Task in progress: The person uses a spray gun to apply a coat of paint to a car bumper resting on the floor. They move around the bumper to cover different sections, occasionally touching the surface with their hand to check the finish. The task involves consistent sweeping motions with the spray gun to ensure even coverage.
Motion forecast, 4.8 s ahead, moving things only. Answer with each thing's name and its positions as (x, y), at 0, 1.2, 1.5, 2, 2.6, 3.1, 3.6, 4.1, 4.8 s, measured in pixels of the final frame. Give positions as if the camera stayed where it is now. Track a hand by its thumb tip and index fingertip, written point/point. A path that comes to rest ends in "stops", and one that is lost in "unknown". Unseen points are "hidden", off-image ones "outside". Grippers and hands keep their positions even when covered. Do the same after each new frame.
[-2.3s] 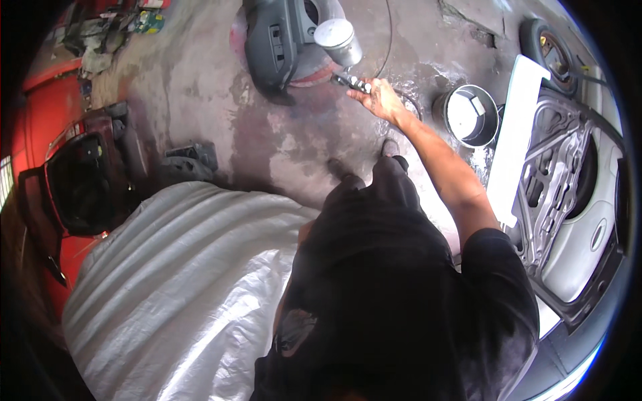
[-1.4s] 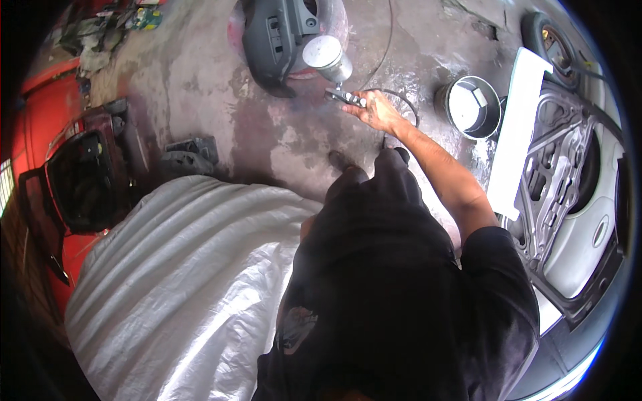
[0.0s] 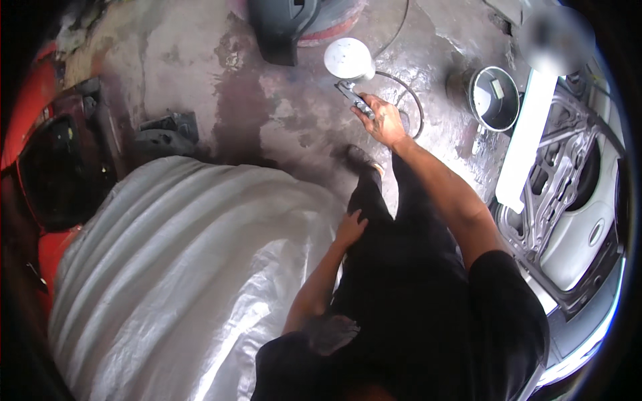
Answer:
metal spray gun with paint cup: (352, 78) (336, 89) (319, 91) (383, 69) (341, 83) (373, 63) (417, 32) (356, 70) (339, 109)
left hand: (367, 220)/(358, 209) (384, 207)/(378, 207) (382, 207)/(376, 208) (380, 201)/(376, 203) (377, 200)/(374, 200) (376, 215)/(371, 209) (363, 213)/(357, 208) (320, 189)/(317, 184) (247, 112)/(252, 83)
right hand: (355, 109)/(361, 96) (336, 110)/(340, 100) (334, 112)/(332, 103) (370, 104)/(372, 92) (345, 117)/(349, 104) (363, 105)/(374, 98) (397, 73)/(408, 70) (361, 115)/(368, 100) (313, 145)/(323, 129)

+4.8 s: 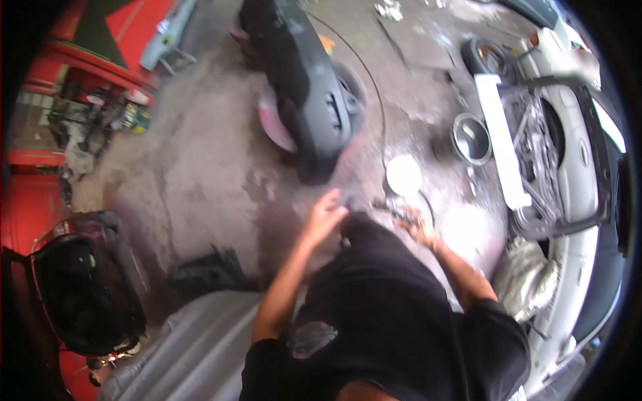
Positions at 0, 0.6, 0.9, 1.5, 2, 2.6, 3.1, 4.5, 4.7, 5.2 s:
metal spray gun with paint cup: (401, 192) (376, 199) (375, 212) (351, 239) (305, 279) (284, 268) (253, 224) (301, 216) (308, 217) (309, 218)
left hand: (343, 214)/(335, 193) (367, 211)/(369, 171) (360, 227)/(374, 189) (316, 248)/(339, 224) (236, 230)/(242, 222) (218, 205)/(226, 200) (212, 176)/(219, 174) (300, 175)/(320, 176) (309, 173)/(330, 171) (306, 183)/(320, 179)
right hand: (395, 223)/(395, 212) (373, 232)/(376, 219) (371, 246)/(378, 234) (341, 262)/(349, 253) (291, 296)/(298, 289) (262, 271)/(268, 270) (229, 221)/(239, 223) (282, 218)/(290, 220) (289, 219)/(297, 221) (292, 221)/(300, 222)

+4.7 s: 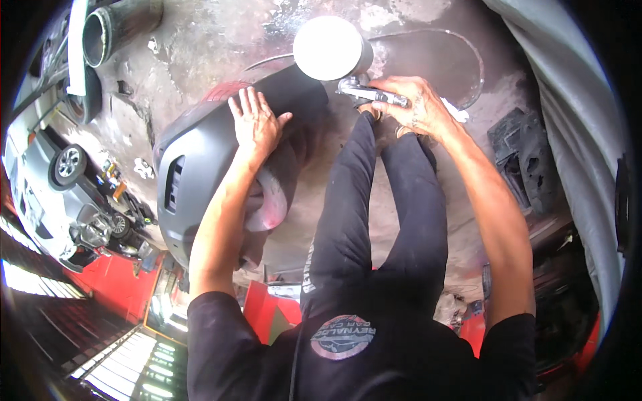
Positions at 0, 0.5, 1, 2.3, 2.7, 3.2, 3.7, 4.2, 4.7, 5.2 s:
metal spray gun with paint cup: (346, 70) (354, 61) (356, 58) (488, 90) hidden hidden hidden hidden hidden hidden
left hand: (288, 115)/(259, 91) (322, 92)/(302, 76) (348, 133)/(344, 110) (438, 113)/(457, 107) (546, 261)/(565, 225) outside (497, 397)/outside unknown
right hand: (377, 106)/(372, 84) (382, 91)/(377, 73) (382, 88)/(378, 71) (459, 144)/(465, 115) (547, 263)/(546, 244) (543, 395)/(562, 349) outside/(554, 380) unknown

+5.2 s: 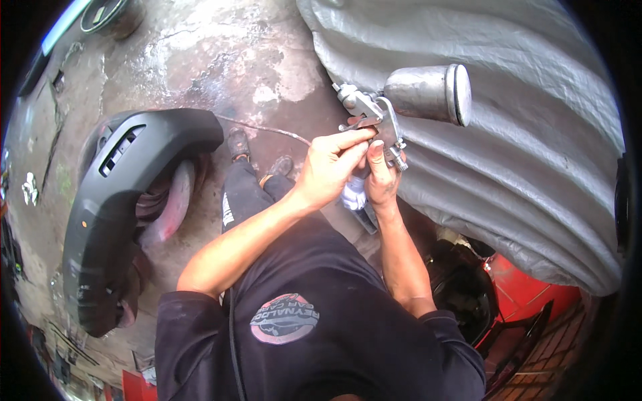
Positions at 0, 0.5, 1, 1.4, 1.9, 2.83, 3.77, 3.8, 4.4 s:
metal spray gun with paint cup: (398, 104) (398, 113) (401, 120) (398, 121) (397, 129) (321, 134) (284, 153) (282, 149) (268, 123)
left hand: (365, 145)/(372, 137) (366, 135)/(365, 150) (372, 151)/(376, 150) (346, 168)/(356, 157) (356, 165)/(358, 159) (249, 219)/(242, 211) (272, 259)/(254, 243) (271, 255)/(251, 239) (248, 242)/(234, 233)
right hand: (377, 140)/(361, 125) (370, 151)/(359, 133) (375, 151)/(360, 145) (382, 154)/(362, 131) (377, 166)/(362, 141) (321, 168)/(318, 151) (292, 181)/(289, 168) (290, 177)/(287, 164) (271, 147)/(271, 137)

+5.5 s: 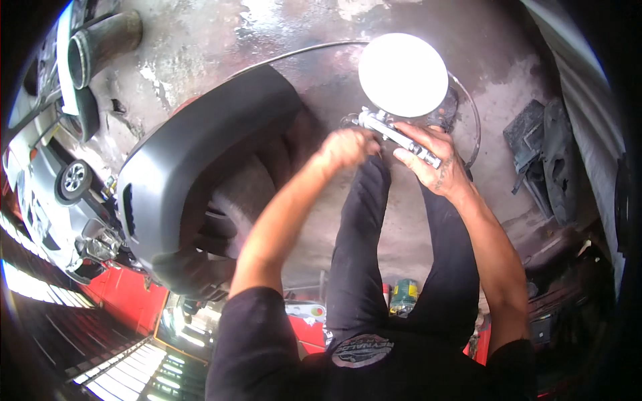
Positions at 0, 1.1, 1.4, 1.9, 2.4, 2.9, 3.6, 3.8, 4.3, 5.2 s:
metal spray gun with paint cup: (398, 104) (412, 229) (412, 245) (382, 250) (396, 245) (377, 286) (298, 330) (328, 348) (256, 347) (260, 355)
left hand: (371, 148)/(366, 132) (363, 271)/(356, 247) (357, 288)/(343, 261) (350, 274)/(334, 248) (346, 271)/(333, 247) (350, 268)/(337, 245) (349, 271)/(337, 250) (348, 275)/(339, 254) (340, 276)/(336, 258) (328, 300)/(325, 283)
right hand: (400, 157)/(396, 128) (382, 265)/(390, 245) (382, 279)/(388, 257) (360, 284)/(365, 264) (363, 274)/(368, 259) (347, 308)/(355, 288) (301, 345)/(302, 332) (307, 347)/(313, 333) (282, 362)/(276, 353) (284, 364)/(283, 348)

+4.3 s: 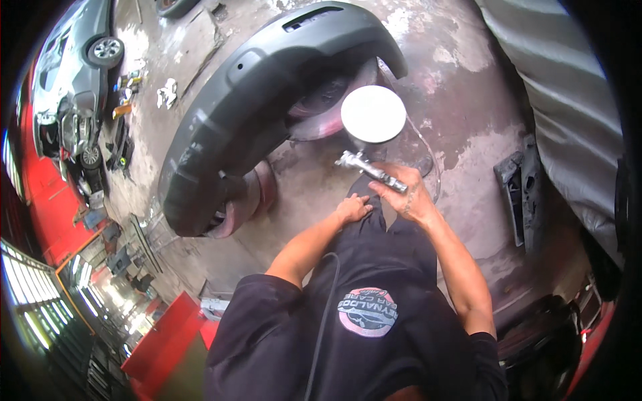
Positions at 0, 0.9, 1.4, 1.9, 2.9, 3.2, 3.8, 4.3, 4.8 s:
metal spray gun with paint cup: (371, 138) (392, 129) (494, 74) (478, 55) (486, 8) (465, 6) outside (469, 1) outside
left hand: (370, 208)/(368, 195) (368, 210)/(364, 199) (339, 201)/(336, 194) (342, 198)/(340, 193) (391, 181)/(388, 176) (394, 182)/(389, 177) (396, 184)/(393, 179) (398, 185)/(394, 181) (401, 185)/(398, 180)
right hand: (374, 185)/(375, 167) (383, 179)/(386, 163) (469, 99)/(469, 103) (472, 82)/(471, 84) (487, 36)/(487, 41) (484, 40)/(483, 48) (471, 20)/(475, 29) stops

